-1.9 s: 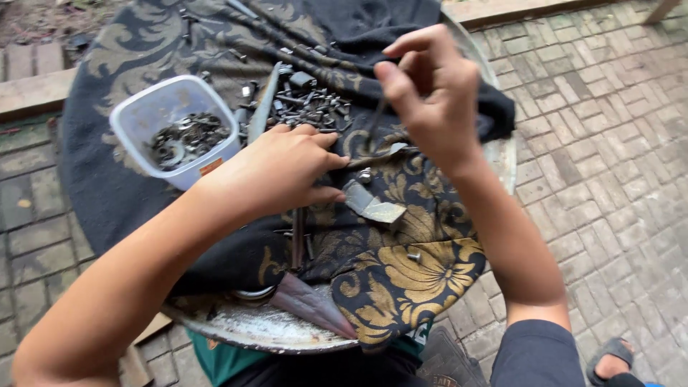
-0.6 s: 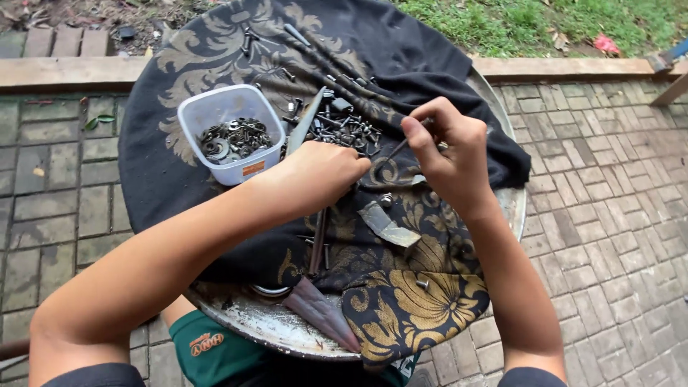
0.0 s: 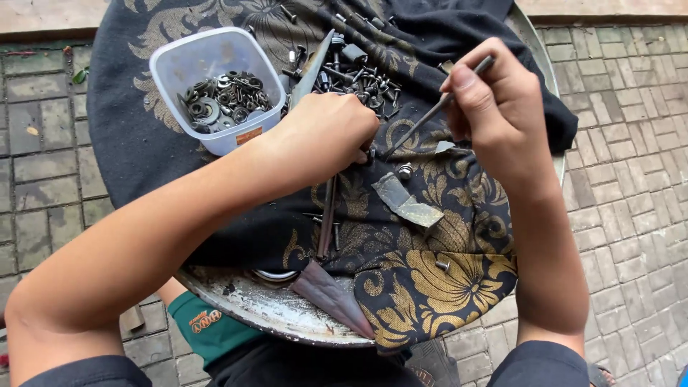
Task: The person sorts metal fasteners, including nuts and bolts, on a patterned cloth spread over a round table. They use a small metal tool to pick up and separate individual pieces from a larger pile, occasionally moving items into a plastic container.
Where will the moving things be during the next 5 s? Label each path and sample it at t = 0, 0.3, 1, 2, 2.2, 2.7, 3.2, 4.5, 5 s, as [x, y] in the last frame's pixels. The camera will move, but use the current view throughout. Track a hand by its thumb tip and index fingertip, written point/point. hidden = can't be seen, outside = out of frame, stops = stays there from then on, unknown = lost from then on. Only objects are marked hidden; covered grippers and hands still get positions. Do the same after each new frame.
thin metal file: [437, 108] [444, 94] [443, 98] [452, 93] [453, 89] [450, 97] [448, 101] stops
left hand: [355, 159]/[347, 144] [353, 158]/[353, 143] [358, 157]/[358, 144] [364, 163]/[358, 143] [364, 165]/[357, 142] [372, 171]/[361, 146] stops
right hand: [453, 69]/[453, 91] [461, 59]/[459, 80] [457, 66]/[457, 89] [469, 56]/[459, 77] [468, 54]/[457, 75] [471, 57]/[460, 74] [473, 56]/[461, 75] [467, 55]/[458, 78] [468, 60]/[457, 85]

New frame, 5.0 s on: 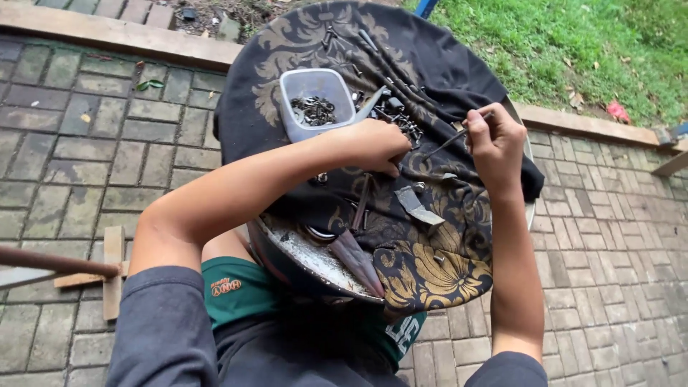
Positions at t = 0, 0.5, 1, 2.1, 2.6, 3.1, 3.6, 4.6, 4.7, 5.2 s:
left hand: [395, 175]/[390, 162] [395, 172]/[390, 161] [392, 172]/[391, 155] [395, 170]/[392, 157] [397, 166]/[398, 157] [406, 150]/[402, 146] [397, 155]/[396, 151] stops
right hand: [475, 110]/[466, 125] [487, 109]/[473, 127] [478, 107]/[473, 126] [482, 107]/[474, 126] [451, 116]/[458, 134] [463, 110]/[463, 128] [462, 109]/[456, 127] [454, 112]/[452, 130] [454, 112]/[452, 130] [464, 108]/[459, 127]

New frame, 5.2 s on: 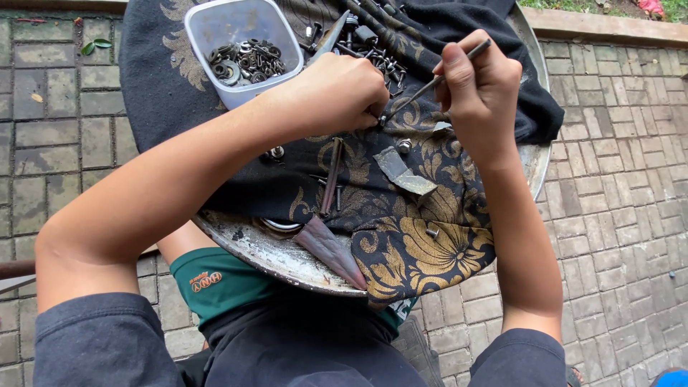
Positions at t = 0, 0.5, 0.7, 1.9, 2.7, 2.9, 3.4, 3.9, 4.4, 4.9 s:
left hand: [364, 114]/[361, 116] [362, 108]/[362, 118] [363, 110]/[364, 119] [371, 118]/[373, 116] [372, 121]/[372, 115] [372, 122]/[372, 114] [375, 126]/[379, 114] [375, 128]/[376, 115] [375, 124]/[372, 115] [387, 125]/[384, 108]
right hand: [449, 47]/[444, 77] [449, 43]/[449, 73] [442, 46]/[441, 76] [461, 42]/[446, 76] [439, 51]/[441, 70] [419, 59]/[426, 76] [427, 52]/[431, 69] [453, 39]/[455, 54] [418, 56]/[427, 74] [420, 60]/[444, 95]

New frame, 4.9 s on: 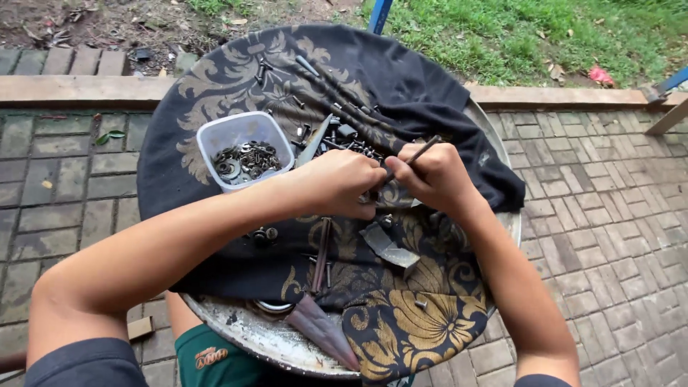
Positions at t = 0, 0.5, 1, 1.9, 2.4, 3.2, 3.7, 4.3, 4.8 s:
thin metal file: [406, 163] [443, 156] [433, 157] [438, 157] [432, 155] [421, 150] [423, 151] stops
right hand: [390, 154]/[414, 180] [428, 143]/[446, 180] [414, 147]/[437, 181] [416, 144]/[437, 177] [413, 144]/[433, 176] [403, 152]/[412, 176] [404, 150]/[418, 174] [407, 153]/[420, 177] [411, 151]/[421, 171]

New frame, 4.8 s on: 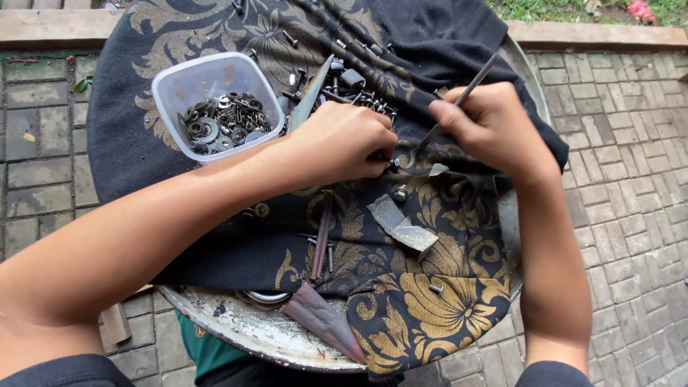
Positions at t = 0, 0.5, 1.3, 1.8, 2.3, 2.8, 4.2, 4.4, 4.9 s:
left hand: [382, 161]/[379, 157] [381, 160]/[377, 156] [381, 159]/[378, 156] [381, 161]/[377, 157] [383, 158]/[377, 155] [385, 160]/[382, 148] [386, 165]/[389, 157] [388, 164]/[398, 158] [393, 175]/[389, 160]
right hand: [434, 107]/[445, 132] [431, 103]/[443, 135] [428, 106]/[440, 136] [422, 113]/[435, 140] [428, 105]/[462, 137] [429, 109]/[446, 139] [454, 90]/[453, 113] [451, 93]/[452, 116] [467, 80]/[464, 105]

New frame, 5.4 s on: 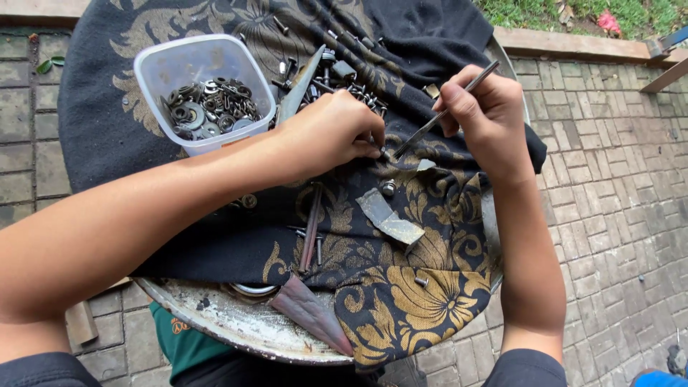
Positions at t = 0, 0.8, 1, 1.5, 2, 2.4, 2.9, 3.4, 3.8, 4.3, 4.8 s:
thin metal file: [447, 109] [436, 102] [438, 106] [425, 106] [424, 109] [429, 107] [438, 96] [467, 83] [469, 86] [464, 89] [446, 93]
small metal bolt: [383, 153] [384, 152] [384, 152] [390, 149] [392, 153] [396, 155] [403, 151] hidden hidden hidden hidden
left hand: [376, 155]/[376, 148] [376, 154]/[373, 149] [372, 150]/[376, 148] [377, 153]/[380, 148] [385, 149]/[385, 146] [392, 153]/[390, 144] [391, 149]/[387, 142] [400, 161]/[397, 149] [393, 159]/[393, 145] [372, 161]/[371, 144] [388, 178]/[387, 164]
right hand: [443, 86]/[441, 108] [433, 82]/[437, 103] [434, 85]/[436, 107] [425, 86]/[418, 108] [425, 79]/[419, 104] [429, 82]/[424, 107] [443, 67]/[434, 95] [476, 49]/[462, 79] [482, 53]/[464, 81] [476, 57]/[459, 86] [448, 68]/[446, 90]

